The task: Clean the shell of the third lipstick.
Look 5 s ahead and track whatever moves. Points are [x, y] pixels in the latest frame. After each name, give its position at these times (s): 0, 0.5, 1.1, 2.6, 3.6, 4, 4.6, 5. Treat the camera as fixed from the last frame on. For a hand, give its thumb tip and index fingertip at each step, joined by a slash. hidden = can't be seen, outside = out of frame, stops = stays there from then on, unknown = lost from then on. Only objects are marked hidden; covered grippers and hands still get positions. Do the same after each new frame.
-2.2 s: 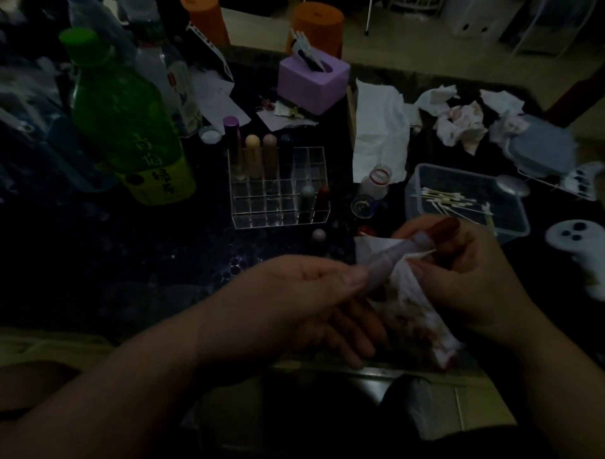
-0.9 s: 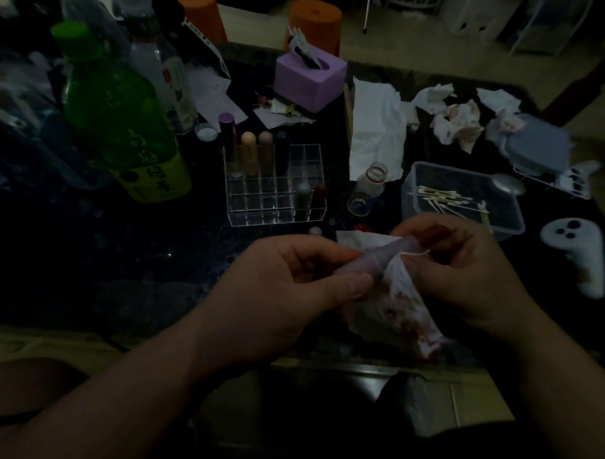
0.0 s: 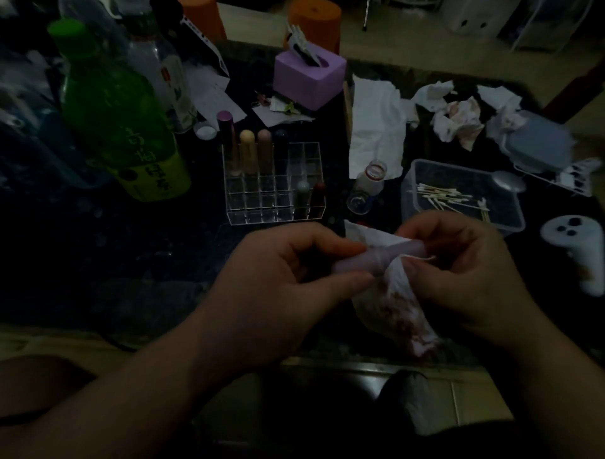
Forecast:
red lipstick in lilac tube: [388, 257] [390, 231] [404, 247] [402, 261] [401, 263] [396, 263] [383, 253] [353, 224]
white tissue with red stains: [395, 295] [392, 292] [415, 306] [413, 304] [416, 308] [406, 302] [397, 305] [378, 299]
left hand: [372, 283]/[365, 258] [359, 267]/[377, 250] [390, 284]/[404, 297] [401, 318]/[370, 276] [398, 311]/[378, 271] [395, 300]/[372, 267] [393, 295]/[359, 274] [357, 276]/[358, 260]
right hand: [399, 268]/[396, 248] [388, 256]/[368, 248] [413, 273]/[395, 278] [422, 279]/[413, 259] [426, 284]/[410, 259] [431, 272]/[411, 262] [385, 276]/[372, 256] [393, 274]/[358, 249]

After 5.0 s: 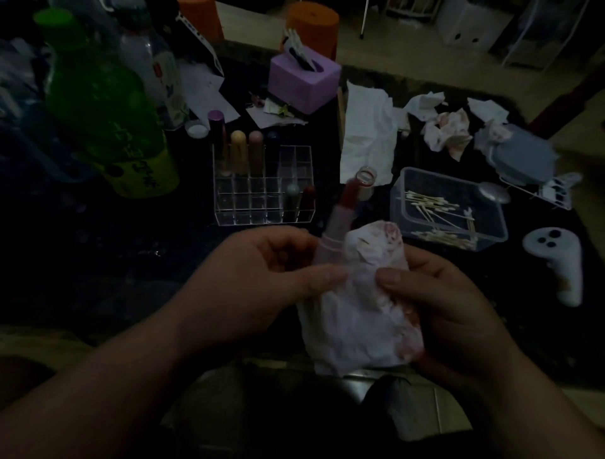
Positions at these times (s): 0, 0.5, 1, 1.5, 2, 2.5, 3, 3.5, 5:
red lipstick in lilac tube: [337, 230] [266, 205] [272, 225] [272, 226] [275, 221] stops
lilac lipstick cap: [302, 235] [302, 235] [302, 235] hidden hidden hidden [328, 248] [334, 260] [322, 258]
white tissue with red stains: [361, 305] [361, 318] [344, 311] [302, 299] [303, 308] [358, 359] [395, 347] [364, 315] [354, 284]
left hand: [340, 282]/[342, 265] [275, 228]/[270, 214] [281, 238]/[274, 225] [277, 241]/[271, 236] [265, 258]/[267, 253] [334, 321]/[338, 287] [326, 257]/[338, 260] [347, 265]/[350, 272] [324, 246]/[342, 260]
right hand: [376, 280]/[343, 255] [364, 299]/[361, 303] [351, 272]/[360, 289] [286, 252]/[290, 262] [295, 264]/[291, 270] [333, 325]/[330, 326] [375, 294]/[377, 304] [371, 284]/[369, 281] [340, 278]/[336, 265]

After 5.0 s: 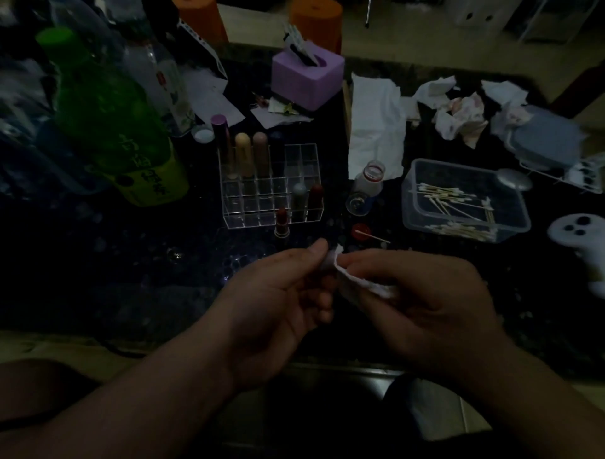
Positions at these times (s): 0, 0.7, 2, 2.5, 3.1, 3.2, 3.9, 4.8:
lilac lipstick cap: [329, 259] [327, 263] [338, 267] [337, 272] [331, 264] [329, 267] [324, 262] [326, 272]
white tissue with red stains: [364, 284] [388, 335] [396, 341] [384, 282] [391, 338] [393, 338] [391, 335] [387, 337]
left hand: [331, 246]/[351, 260] [344, 274]/[337, 253] [343, 283]/[334, 266] [344, 242]/[333, 303] [338, 278]/[330, 264] [344, 279]/[331, 263] [340, 264]/[328, 271] [349, 276]/[339, 281]
right hand: [349, 278]/[344, 265] [355, 303]/[346, 268] [350, 280]/[360, 269] [348, 278]/[377, 274] [346, 275]/[359, 262] [339, 273]/[374, 263] [337, 271]/[354, 265] [341, 291]/[344, 257]

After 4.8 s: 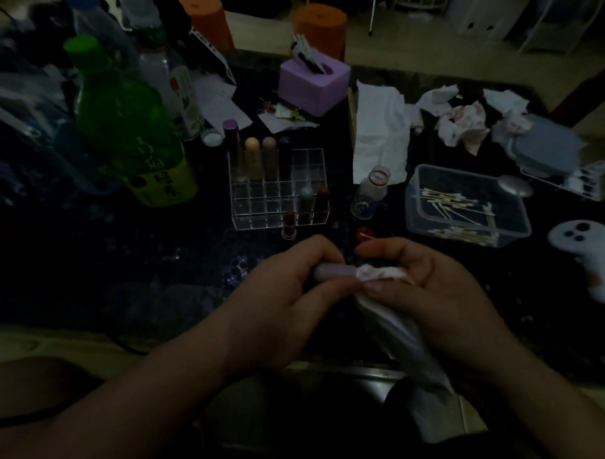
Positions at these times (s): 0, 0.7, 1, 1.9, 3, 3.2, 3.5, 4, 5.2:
lilac lipstick cap: [335, 273] [341, 277] [332, 274] [335, 275] [321, 273] [323, 267] [322, 265] [319, 243] [338, 250]
white tissue with red stains: [397, 331] [424, 340] [398, 322] [337, 319] [347, 308] stops
cotton swab: [378, 239] [378, 239] [378, 239] [378, 239] [367, 224] [365, 221] [366, 217] [367, 204] [384, 228]
left hand: [357, 276]/[347, 281] [366, 295]/[371, 273] [354, 289]/[357, 268] [340, 302]/[340, 275] [334, 271]/[331, 268] [325, 259]/[333, 269] [325, 259]/[331, 267] [316, 233]/[339, 248] [337, 241]/[348, 246]
right hand: [350, 290]/[353, 258] [391, 262]/[364, 259] [397, 259]/[395, 232] [357, 275]/[366, 277] [366, 226]/[366, 220] [369, 220]/[365, 219] [378, 214]/[376, 220] [386, 197]/[382, 210] [372, 263]/[374, 262]

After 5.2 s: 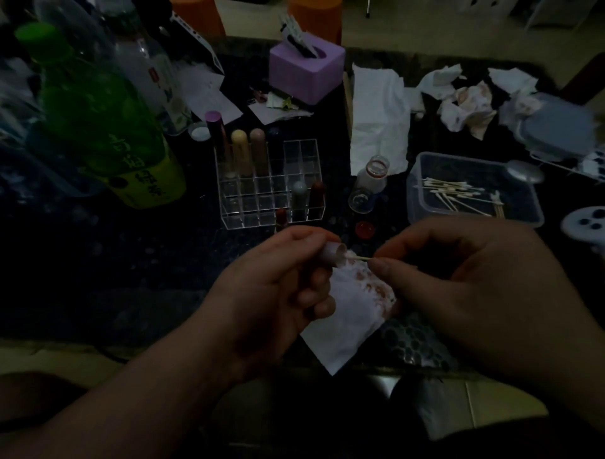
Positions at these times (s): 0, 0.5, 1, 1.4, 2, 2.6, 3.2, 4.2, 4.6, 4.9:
lilac lipstick cap: [331, 253] [334, 259] [336, 259] [336, 252] [333, 254] [337, 259] [339, 264] [324, 243] [333, 252] [333, 252]
cotton swab: [362, 258] [357, 266] [380, 271] [387, 266] [386, 267] [394, 278] [395, 285] [412, 263] [393, 265] [398, 269]
left hand: [330, 243]/[343, 247] [327, 247]/[343, 256] [328, 255]/[356, 252] [328, 257]/[354, 244] [325, 259]/[352, 248] [327, 265]/[354, 246] [325, 276]/[349, 258] [325, 257]/[336, 223] [334, 270]/[351, 236] [334, 275]/[352, 232]
right hand: [369, 268]/[370, 267] [362, 269]/[361, 276] [369, 272]/[364, 278] [373, 270]/[368, 276] [376, 271]/[376, 278] [377, 282]/[377, 289] [373, 278]/[375, 286] [386, 261]/[394, 264] [379, 266]/[379, 270] [386, 268]/[383, 272]

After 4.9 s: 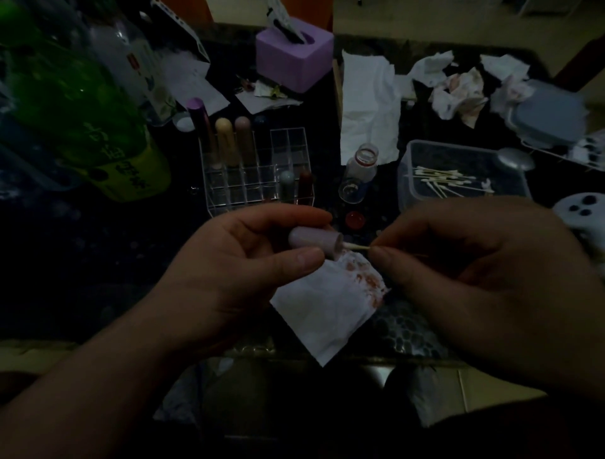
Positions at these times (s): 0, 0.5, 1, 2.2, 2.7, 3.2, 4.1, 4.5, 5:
lilac lipstick cap: [316, 240] [318, 249] [320, 249] [323, 258] [319, 249] [316, 251] [321, 268] [232, 255] [250, 231]
cotton swab: [359, 247] [357, 265] hidden [360, 256] [350, 267] [352, 249] [347, 276] [354, 215] [325, 216]
left hand: [317, 264]/[335, 220] [324, 279]/[340, 231] [320, 280]/[342, 238] [320, 290]/[343, 249] [316, 268]/[338, 227] [319, 275]/[331, 231] [321, 283]/[333, 251] [251, 253]/[246, 247] [254, 236]/[255, 226]
right hand: [370, 255]/[367, 260] [368, 273]/[366, 280] unknown

